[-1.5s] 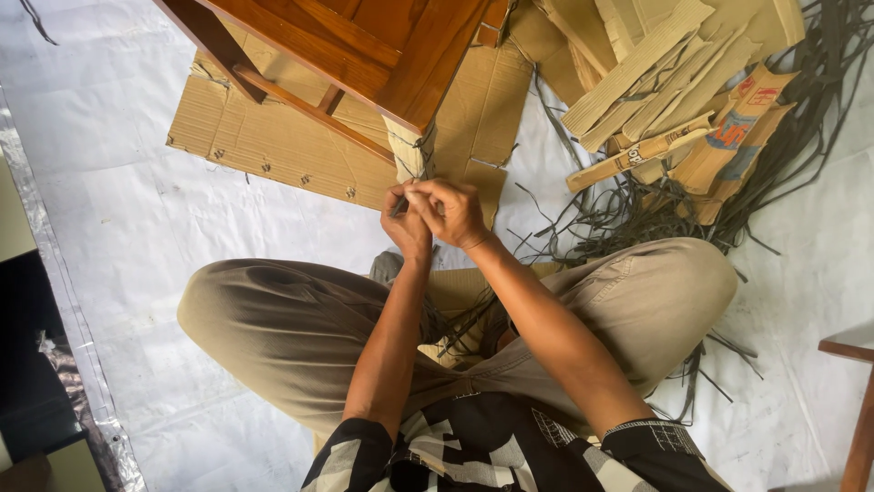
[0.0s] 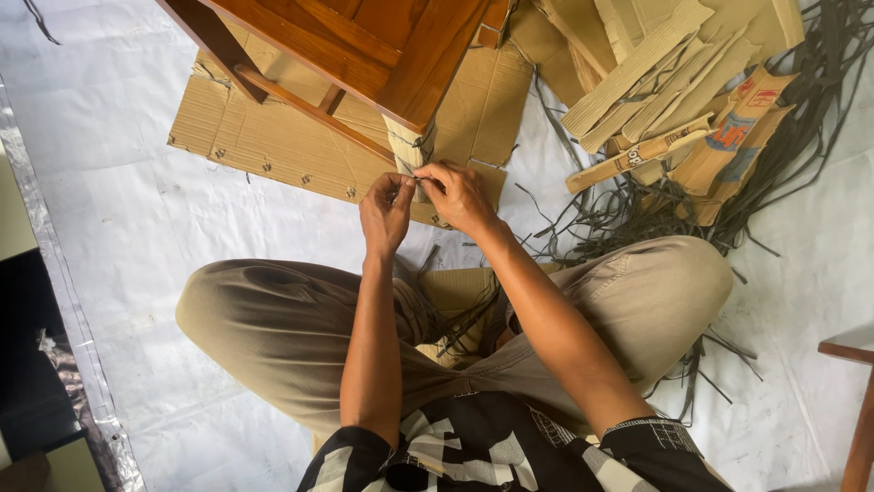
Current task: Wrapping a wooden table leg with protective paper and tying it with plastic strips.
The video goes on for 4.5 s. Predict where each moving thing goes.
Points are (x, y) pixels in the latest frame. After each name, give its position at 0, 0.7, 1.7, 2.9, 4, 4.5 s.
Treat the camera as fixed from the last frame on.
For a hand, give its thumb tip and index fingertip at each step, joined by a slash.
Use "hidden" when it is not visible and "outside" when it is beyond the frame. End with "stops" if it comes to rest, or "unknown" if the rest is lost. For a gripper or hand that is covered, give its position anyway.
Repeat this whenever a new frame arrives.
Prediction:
left hand: (411, 183)/(410, 187) (376, 166)/(410, 171) (414, 179)/(412, 184) (406, 182)/(411, 175) (414, 169)/(414, 173) (412, 166)/(417, 175)
right hand: (424, 181)/(416, 176) (419, 175)/(422, 172) (435, 169)/(437, 168) (436, 176)/(432, 166) (423, 177)/(416, 172) (425, 177)/(427, 170)

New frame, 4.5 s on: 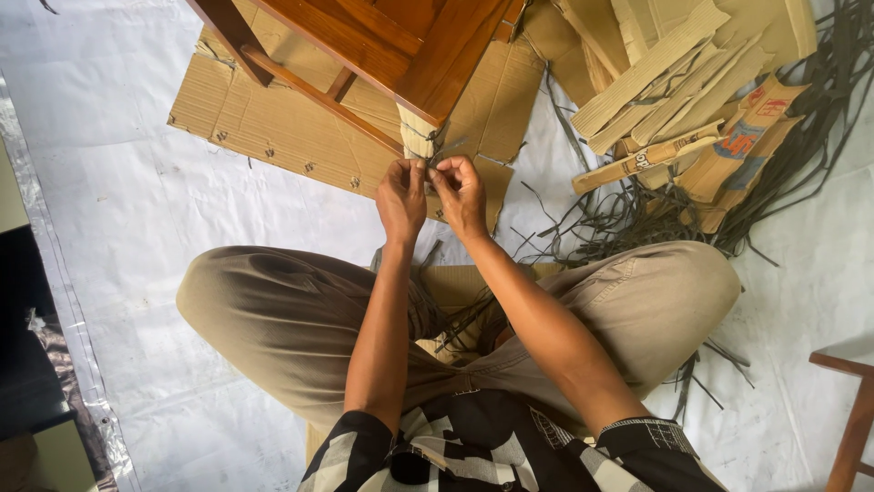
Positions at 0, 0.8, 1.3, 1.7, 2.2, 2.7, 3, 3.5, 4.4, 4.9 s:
left hand: (419, 163)/(424, 172) (417, 166)/(415, 162) (417, 158)/(415, 159) (418, 155)/(418, 155) (425, 162)/(422, 160) (437, 180)/(420, 167) (465, 204)/(458, 201) (499, 259)/(494, 256) (496, 236)/(494, 235) (495, 242)/(494, 241)
right hand: (432, 174)/(434, 167) (424, 177)/(419, 167) (426, 178)/(427, 176) (425, 184)/(427, 183) (427, 191)/(429, 191) (440, 203)/(438, 197) (459, 212)/(459, 208) (543, 235)/(549, 230) (544, 239)/(542, 241) (539, 224)/(546, 214)

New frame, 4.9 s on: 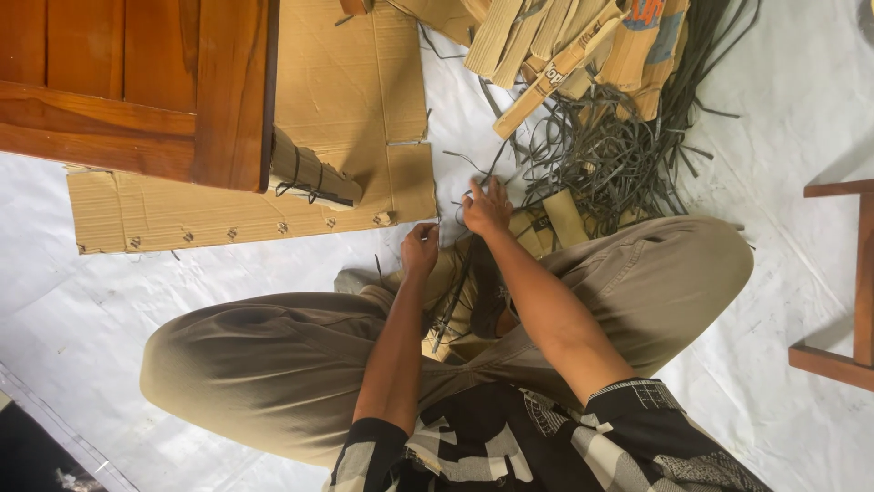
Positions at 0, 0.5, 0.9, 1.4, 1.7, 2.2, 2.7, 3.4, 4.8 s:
dark plastic tying strip: (492, 169) (415, 195) (398, 189) (349, 158) (338, 169) (325, 178) (285, 183) (333, 190) (329, 200)
left hand: (435, 229)/(435, 227) (412, 214)/(418, 214) (410, 224)/(412, 225) (342, 209)/(341, 201) (336, 208)/(338, 203) (272, 178)/(282, 170) (277, 175)/(282, 173) (324, 202)/(325, 202) (355, 207)/(355, 210)
right hand: (467, 195)/(473, 180) (419, 227)/(422, 231) (401, 200)/(402, 192) (361, 168)/(359, 159) (341, 162)/(332, 158) (330, 167)/(332, 169) (328, 165)/(332, 166) (353, 183)/(349, 173) (331, 209)/(324, 202)

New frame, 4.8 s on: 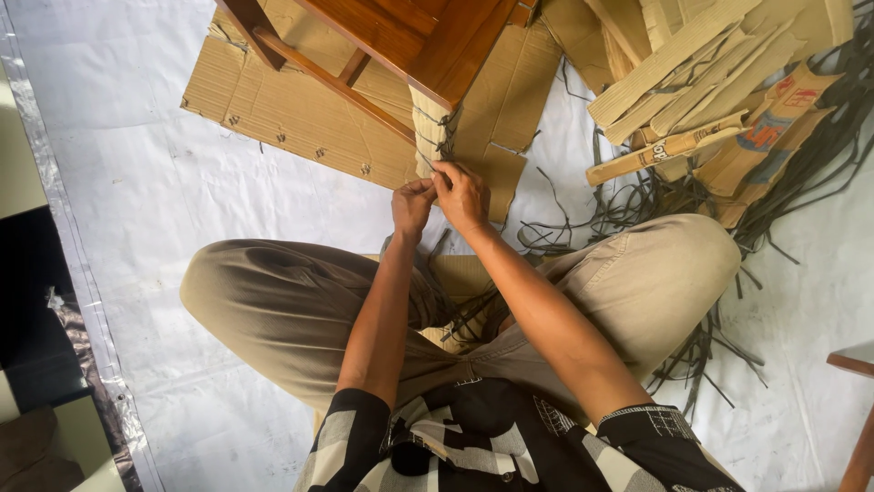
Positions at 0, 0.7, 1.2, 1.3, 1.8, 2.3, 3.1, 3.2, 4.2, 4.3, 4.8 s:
left hand: (441, 184)/(439, 187) (436, 183)/(436, 184) (432, 173)/(430, 180) (415, 164)/(425, 176) (427, 167)/(432, 169) (434, 175)/(428, 165) (422, 171)/(419, 172) (421, 171)/(419, 171) (441, 176)/(439, 175) (444, 177)/(441, 175) (443, 186)/(441, 184)
right hand: (434, 175)/(431, 165) (446, 183)/(434, 172) (440, 178)/(437, 173) (439, 176)/(437, 172) (437, 175)/(439, 171) (440, 179)/(435, 171) (456, 163)/(460, 160) (457, 163)/(460, 160) (440, 198)/(440, 195) (440, 198)/(441, 194) (438, 176)/(443, 174)

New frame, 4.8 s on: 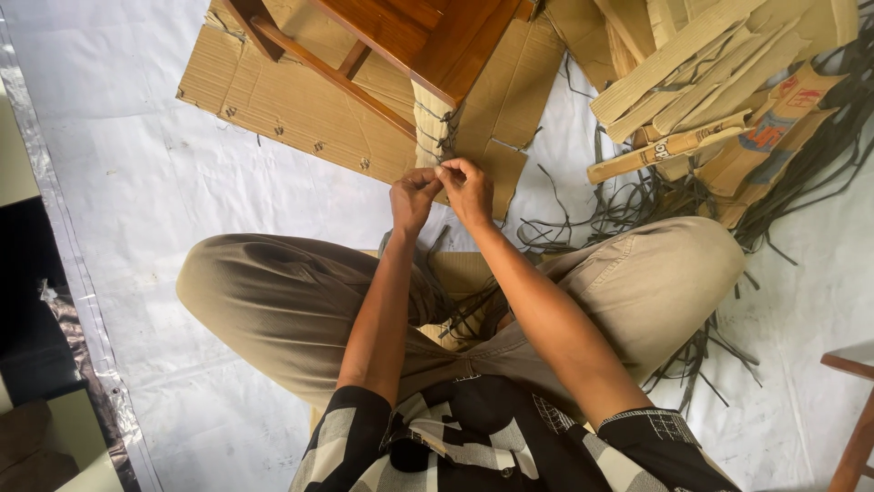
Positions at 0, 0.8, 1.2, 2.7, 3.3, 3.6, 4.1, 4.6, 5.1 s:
left hand: (443, 181)/(440, 179) (430, 179)/(429, 179) (423, 163)/(433, 166) (432, 173)/(432, 164) (430, 160)/(429, 160) (430, 163)/(429, 164) (439, 165)/(443, 167) stops

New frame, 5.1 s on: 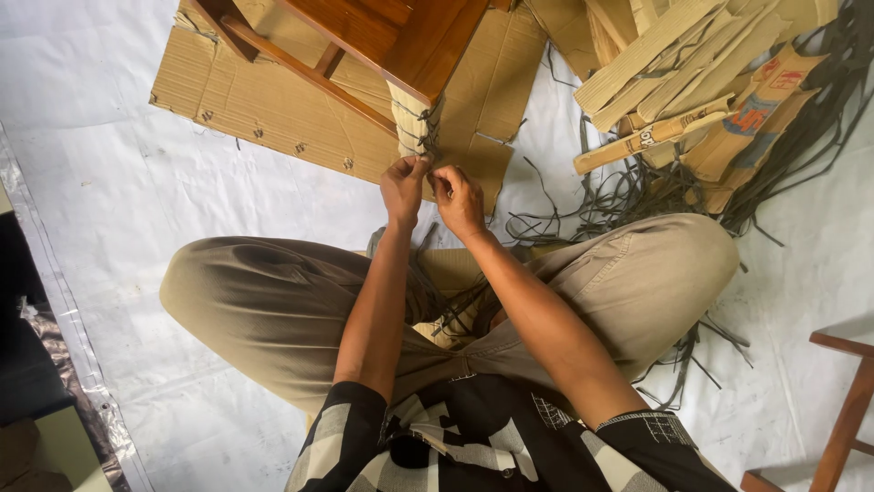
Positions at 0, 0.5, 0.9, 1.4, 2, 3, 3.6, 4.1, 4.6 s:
dark plastic tying strip: (423, 156) (420, 154) (423, 157) (451, 161) stops
dark plastic tying strip: hidden hidden hidden (568, 216) (592, 200) (498, 160) (471, 149) (458, 165) (454, 158)
left hand: (426, 160)/(427, 164) (421, 163)/(412, 170) (442, 181)/(435, 188) (507, 239)/(499, 240) (529, 228)/(522, 231) (475, 206)/(473, 201) (422, 168)/(427, 141) (422, 165)/(428, 154) (417, 167)/(414, 168)
right hand: (432, 177)/(433, 176) (443, 195)/(446, 193) (475, 204)/(473, 201) (555, 229)/(559, 224) (567, 219)/(572, 199) (501, 180)/(504, 170) (460, 149)/(458, 149) (451, 157)/(451, 148) (463, 155)/(468, 155)

